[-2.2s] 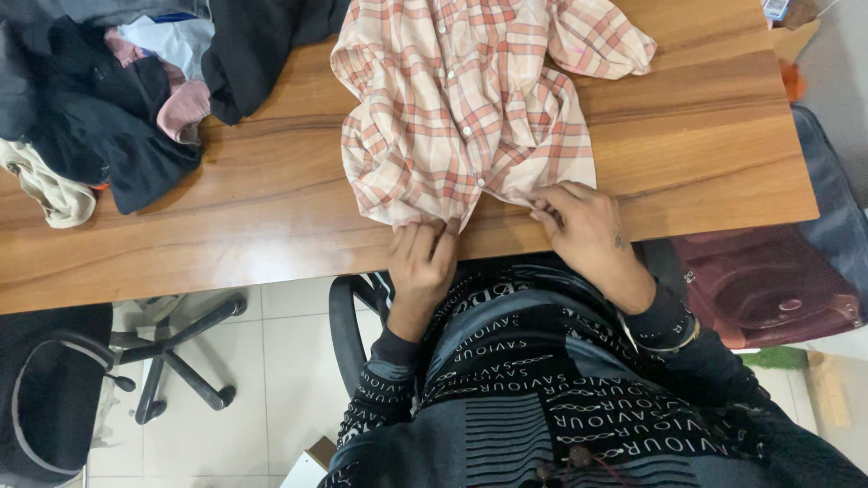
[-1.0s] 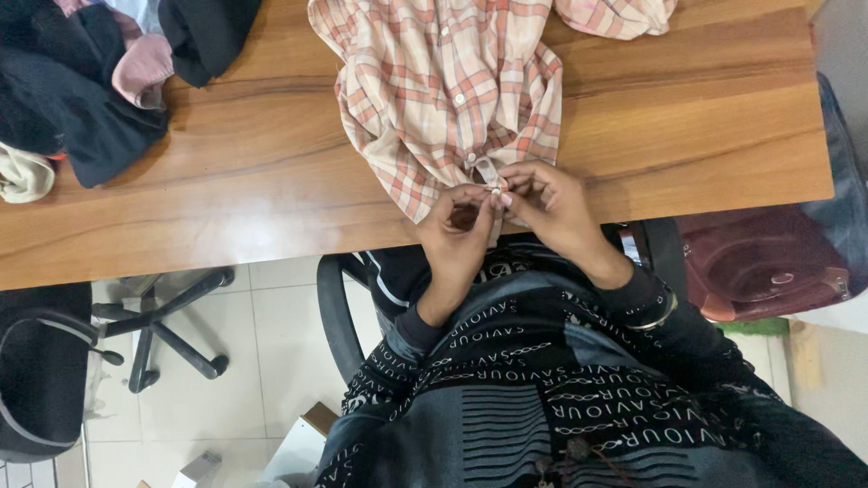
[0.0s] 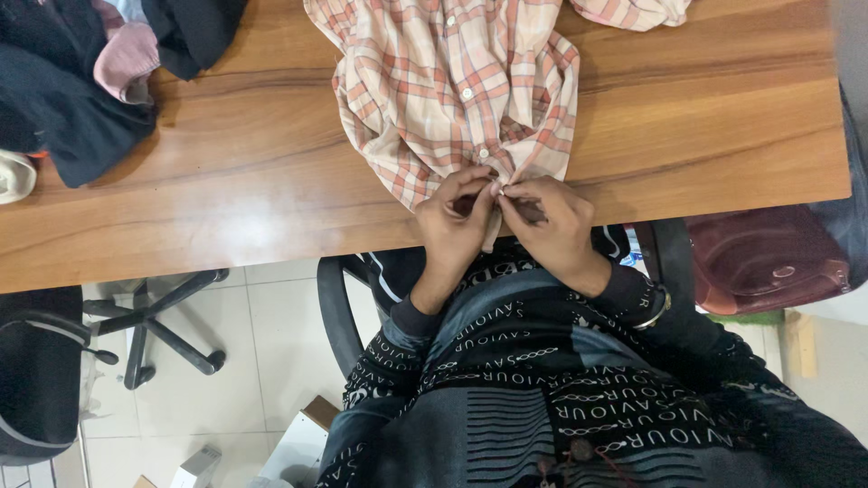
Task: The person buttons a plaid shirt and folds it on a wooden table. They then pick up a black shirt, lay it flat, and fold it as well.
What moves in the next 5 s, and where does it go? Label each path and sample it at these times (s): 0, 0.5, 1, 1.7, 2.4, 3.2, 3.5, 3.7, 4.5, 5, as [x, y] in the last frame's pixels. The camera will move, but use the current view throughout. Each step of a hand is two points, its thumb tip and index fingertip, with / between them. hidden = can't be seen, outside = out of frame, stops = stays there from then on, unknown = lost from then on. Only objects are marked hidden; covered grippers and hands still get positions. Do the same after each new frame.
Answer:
peach plaid shirt: [461, 75] [457, 75] [458, 48] [463, 48] [485, 110] outside outside outside outside [557, 29]
left hand: [495, 185]/[484, 166] [485, 184]/[477, 167] [492, 186]/[482, 163] [412, 68]/[394, 18] outside outside outside outside [466, 86]/[468, 59] [368, 88]/[334, 46]
right hand: [501, 196]/[513, 185] [502, 194]/[500, 180] [503, 205]/[501, 191] [516, 47]/[514, 10] outside outside outside outside [538, 17]/outside [607, 69]/[647, 15]

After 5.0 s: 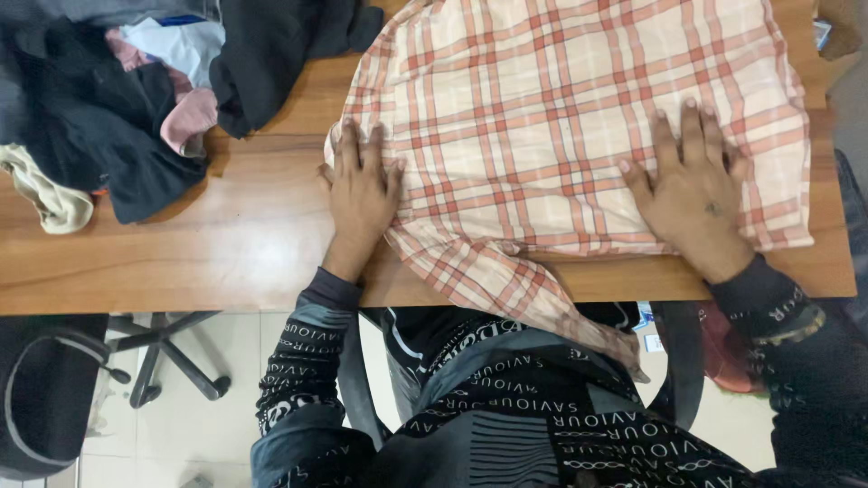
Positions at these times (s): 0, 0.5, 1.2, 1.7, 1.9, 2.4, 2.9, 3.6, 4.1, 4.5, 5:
peach plaid shirt: [576, 129] [572, 121] [543, 123] [546, 135] [548, 144] [548, 148] [554, 153] [559, 159] [565, 132] [558, 151] [557, 138]
left hand: [400, 166]/[373, 129] [503, 258]/[462, 172] [404, 244]/[427, 195] [362, 234]/[350, 237] [389, 245]/[373, 259] [386, 250]/[365, 233] [388, 286]/[380, 266] [358, 247]/[356, 236] [351, 131]/[356, 120] [367, 167]/[384, 136] [395, 149]/[394, 132]
right hand: [624, 166]/[661, 121] [604, 153]/[642, 93] [625, 145]/[654, 93] [727, 187]/[771, 192] [726, 207]/[749, 220] [753, 198]/[788, 183] [753, 223]/[791, 187] [769, 226]/[774, 211] [727, 125]/[734, 119] [546, 238]/[556, 219] [505, 201]/[503, 187]

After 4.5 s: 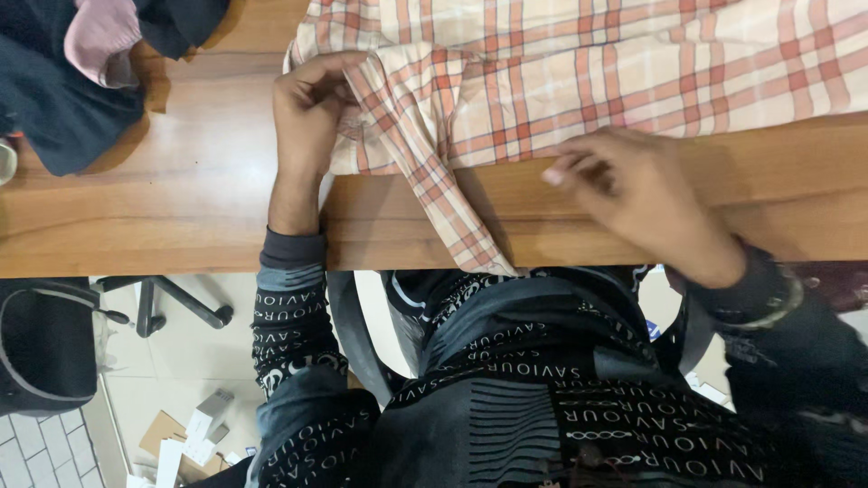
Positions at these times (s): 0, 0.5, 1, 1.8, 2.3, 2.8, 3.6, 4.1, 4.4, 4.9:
peach plaid shirt: [576, 68] [576, 51] [572, 23] outside outside outside [585, 2] [590, 33] [592, 47] [599, 23]
left hand: [343, 102]/[360, 59] [374, 75]/[371, 53] [380, 78]/[365, 50] [326, 56]/[315, 63] [359, 91]/[331, 74] [340, 102]/[339, 85] [431, 112]/[421, 30] outside outside outside
right hand: [561, 179]/[572, 155] [512, 135]/[508, 119] [494, 179]/[522, 130] unknown

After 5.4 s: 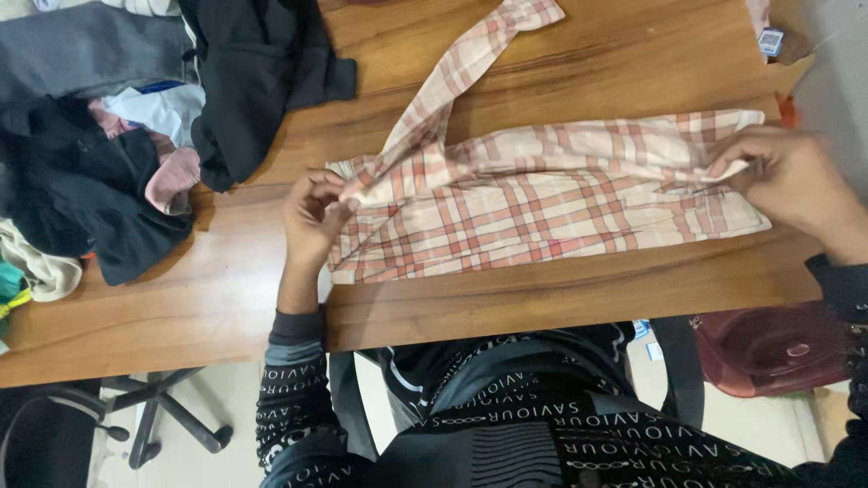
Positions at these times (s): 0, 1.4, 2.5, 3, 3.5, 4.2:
peach plaid shirt: [549, 190] [518, 197] [537, 202] [549, 189] [547, 196] [554, 175]
left hand: [357, 196]/[341, 175] [364, 196]/[365, 190] [432, 269]/[444, 256] [413, 188]/[408, 188] [402, 175]/[403, 171] [585, 169]/[580, 155]
right hand: [719, 176]/[711, 166] [500, 111]/[503, 73] [637, 356]/[579, 282] [690, 143]/[681, 117] [722, 140]/[723, 105] [721, 135]/[725, 120]

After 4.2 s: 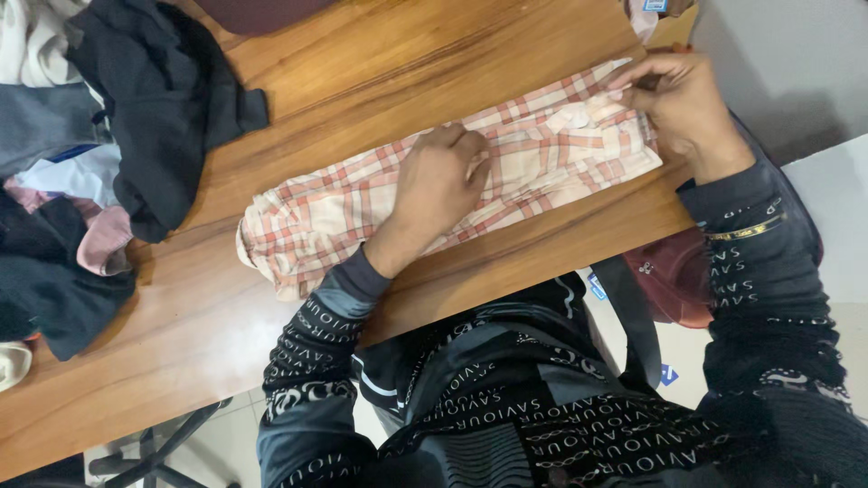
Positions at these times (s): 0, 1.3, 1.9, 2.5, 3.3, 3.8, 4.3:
peach plaid shirt: [468, 174] [440, 164] [433, 186] [395, 205] [390, 202] [400, 207] [396, 207]
left hand: [488, 164]/[479, 151] [476, 198]/[474, 183] [437, 212]/[433, 201] [436, 217]/[427, 195] [472, 235]/[480, 212] [372, 180]/[413, 173] [338, 209]/[342, 208]
right hand: [617, 98]/[615, 83] [587, 132]/[631, 110] [591, 132]/[610, 83] [435, 231]/[416, 199] [517, 181]/[542, 144] [461, 182]/[452, 150] [384, 307]/[358, 299]

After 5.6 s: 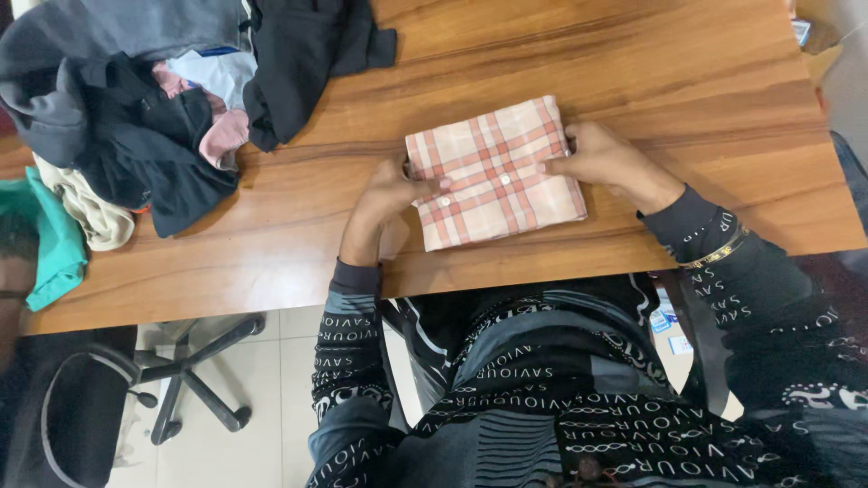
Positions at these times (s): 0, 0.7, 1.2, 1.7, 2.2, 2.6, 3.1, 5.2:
peach plaid shirt: [495, 174] [476, 162] [483, 166] [506, 133] [495, 103] [483, 132] [488, 122] outside
left hand: [444, 186]/[423, 164] [406, 122]/[413, 115] [445, 152]/[439, 161] [479, 140]/[459, 104] [457, 102]/[454, 33] [426, 123]/[399, 121] [448, 125]/[435, 111] outside
right hand: [541, 169]/[546, 148] [483, 240]/[468, 221] [531, 167]/[564, 119] [541, 123]/[560, 88] [544, 89]/[572, 42] [541, 145]/[553, 147] [536, 135]/[546, 117] outside

